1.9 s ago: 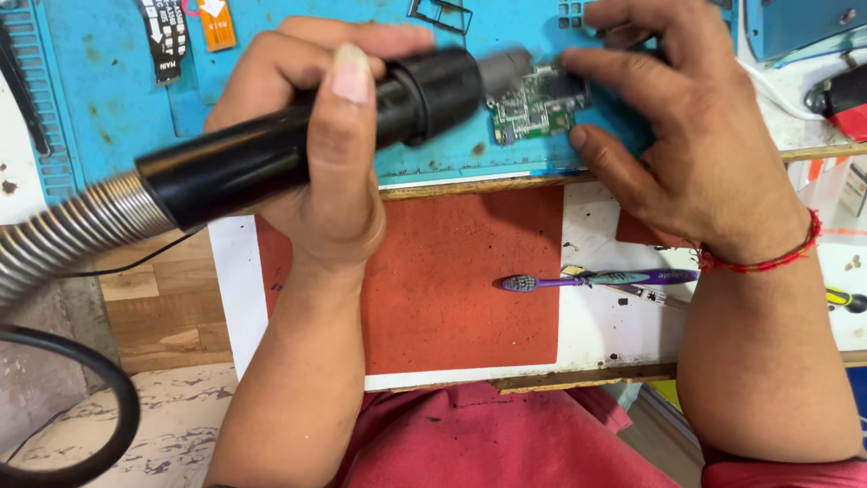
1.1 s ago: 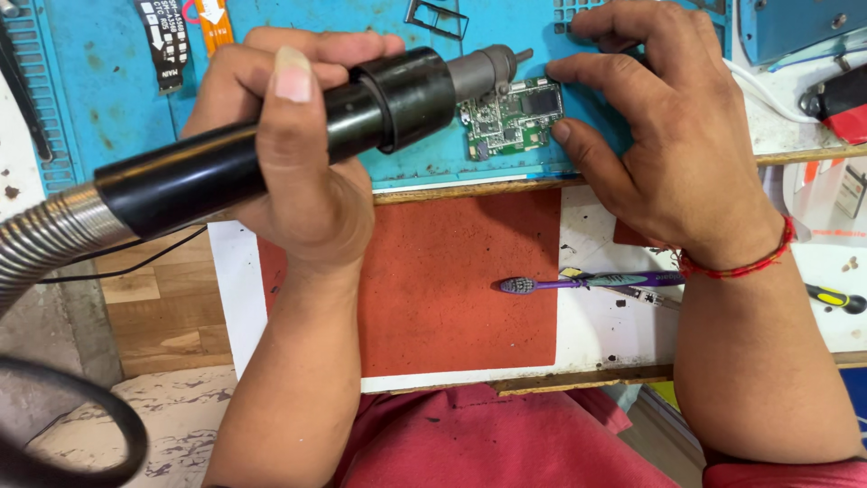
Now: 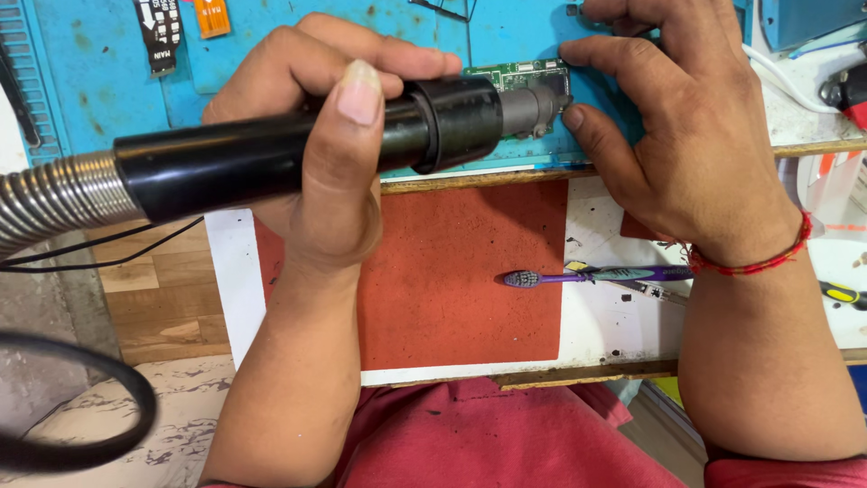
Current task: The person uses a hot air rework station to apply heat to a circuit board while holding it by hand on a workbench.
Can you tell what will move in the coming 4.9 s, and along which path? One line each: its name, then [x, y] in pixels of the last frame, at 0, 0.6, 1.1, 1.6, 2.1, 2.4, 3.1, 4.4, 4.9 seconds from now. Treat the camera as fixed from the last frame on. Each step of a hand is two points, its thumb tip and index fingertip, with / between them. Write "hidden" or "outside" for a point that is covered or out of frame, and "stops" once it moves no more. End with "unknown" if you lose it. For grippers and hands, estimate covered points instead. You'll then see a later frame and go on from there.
black hot air gun with metal spring hose: [264, 156] [254, 143] [261, 146] [219, 148] [224, 155] [249, 149] hidden outside outside
small green circuit board: [519, 95] [521, 106] [523, 107] [521, 106] [524, 108] [522, 103] [552, 114] [529, 129] [546, 143]
left hand: [344, 73]/[364, 106] [338, 56]/[366, 94] [349, 57]/[367, 106] [296, 61]/[335, 89] [309, 73]/[343, 97] [349, 66]/[369, 97] unknown
right hand: [587, 117]/[586, 65] [591, 120]/[586, 65] [592, 115]/[590, 62] [578, 129]/[581, 63] [581, 122]/[579, 67] [572, 120]/[575, 57] [598, 127]/[610, 51] [577, 143]/[595, 63] [583, 146]/[600, 69]

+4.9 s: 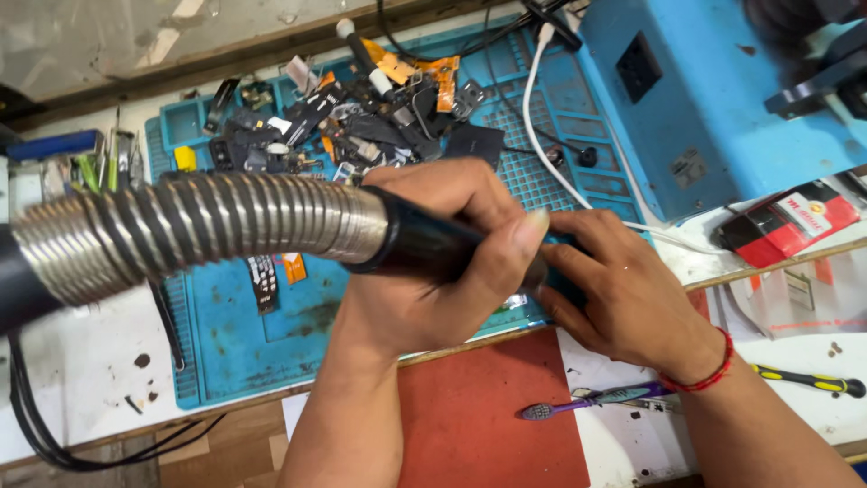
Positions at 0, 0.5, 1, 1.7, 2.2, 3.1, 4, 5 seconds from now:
black hot air gun with metal spring hose: [413, 241] [393, 221] [411, 216] [535, 299] [368, 202] [376, 203] [331, 232] [347, 246]
small green circuit board: [512, 300] [497, 293] [497, 294] [496, 291] stops
left hand: [537, 235]/[497, 261] [515, 211]/[474, 248] [510, 204]/[462, 245] [655, 339]/[599, 284] [488, 210]/[460, 228] [488, 209]/[460, 227] [455, 222]/[449, 224] [465, 230]/[458, 233]
right hand: [538, 297]/[532, 252] [533, 294]/[529, 251] [528, 297]/[525, 249] [608, 319]/[607, 269] [533, 300]/[523, 247] [530, 295]/[522, 252] stops

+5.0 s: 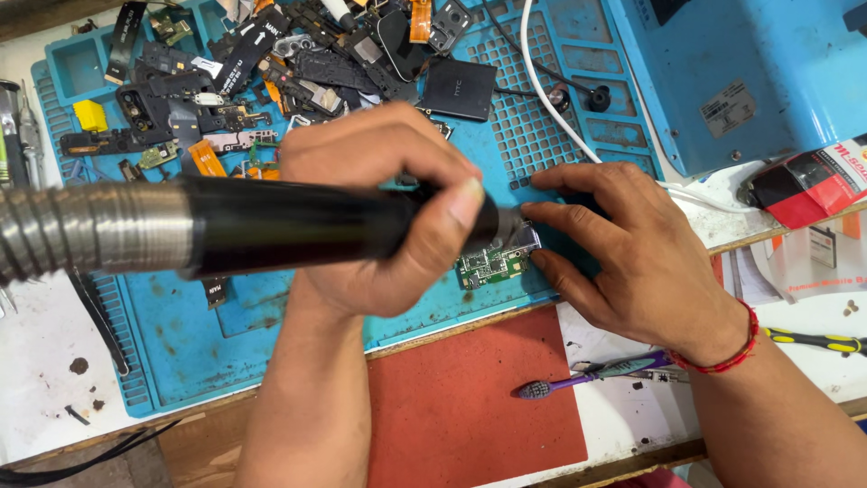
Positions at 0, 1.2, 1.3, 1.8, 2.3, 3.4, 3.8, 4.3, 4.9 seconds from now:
black hot air gun with metal spring hose: [298, 224] [276, 214] [284, 223] [288, 206] [262, 199] [313, 194] [291, 197] [291, 189] [283, 189]
left hand: [463, 196]/[452, 199] [458, 210]/[446, 203] [457, 210]/[448, 202] [456, 203]/[444, 205] [434, 176]/[432, 185] [465, 183]/[447, 195] [460, 178]/[445, 188] [458, 194]/[439, 208] [458, 185]/[437, 203]

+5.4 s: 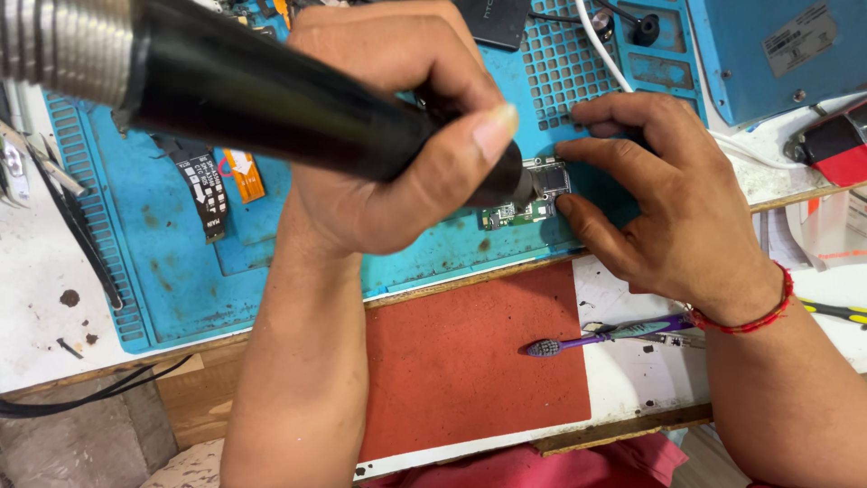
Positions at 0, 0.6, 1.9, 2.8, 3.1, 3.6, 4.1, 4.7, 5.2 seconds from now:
black hot air gun with metal spring hose: [284, 104] [292, 94] [282, 90] [301, 99] [290, 74] [320, 84] [337, 83] [311, 87] [309, 101]
left hand: [496, 98]/[467, 124] [505, 112]/[467, 140] [495, 91]/[468, 122] [500, 92]/[467, 127] [497, 91]/[470, 125] [514, 95]/[474, 120] [517, 108]/[485, 124] [507, 101]/[472, 120] [503, 111]/[478, 126]

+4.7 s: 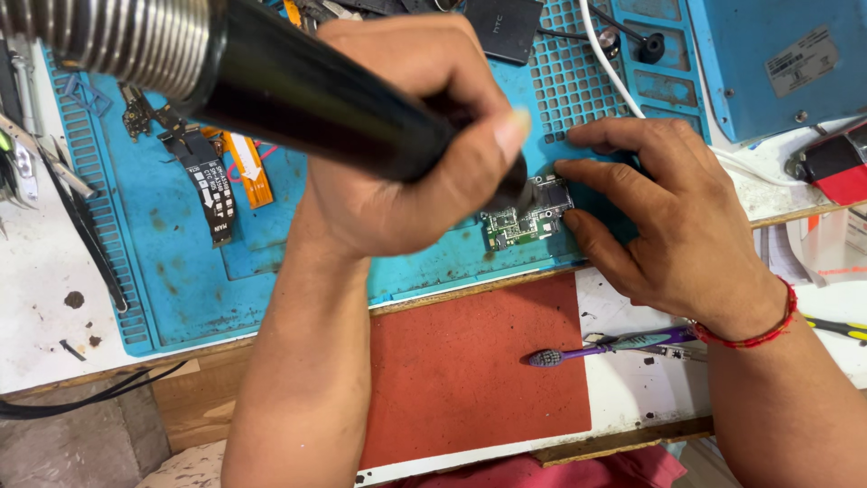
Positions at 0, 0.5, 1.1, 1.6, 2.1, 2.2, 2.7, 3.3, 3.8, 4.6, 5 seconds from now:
black hot air gun with metal spring hose: [328, 102] [326, 115] [310, 104] [316, 120] [299, 116] [308, 101] [318, 99] [307, 113] [332, 120] [317, 104] [313, 110]

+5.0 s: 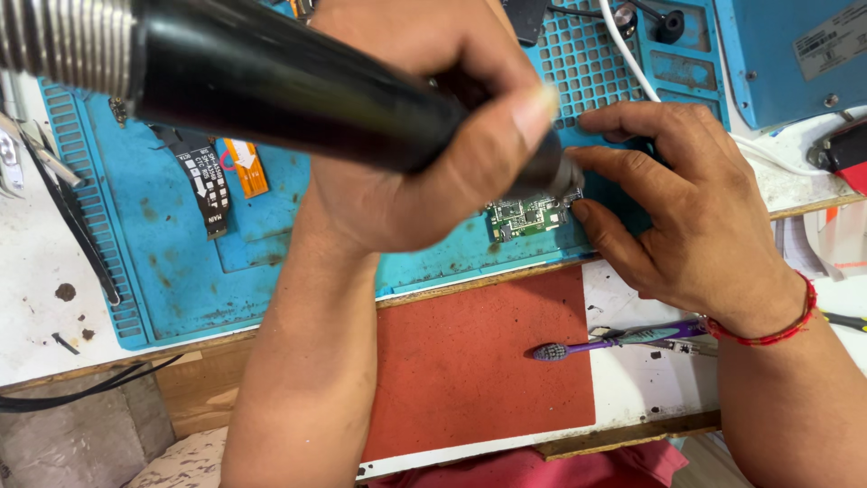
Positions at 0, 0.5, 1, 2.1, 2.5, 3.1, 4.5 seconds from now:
black hot air gun with metal spring hose: [305, 88] [305, 79] [307, 97] [304, 84] [314, 80] [313, 58] [292, 60]
left hand: [532, 91]/[489, 127] [532, 107]/[500, 129] [539, 106]/[507, 127] [545, 107]/[511, 133] [543, 95]/[502, 138] [530, 78]/[501, 121] [510, 91]/[487, 130]

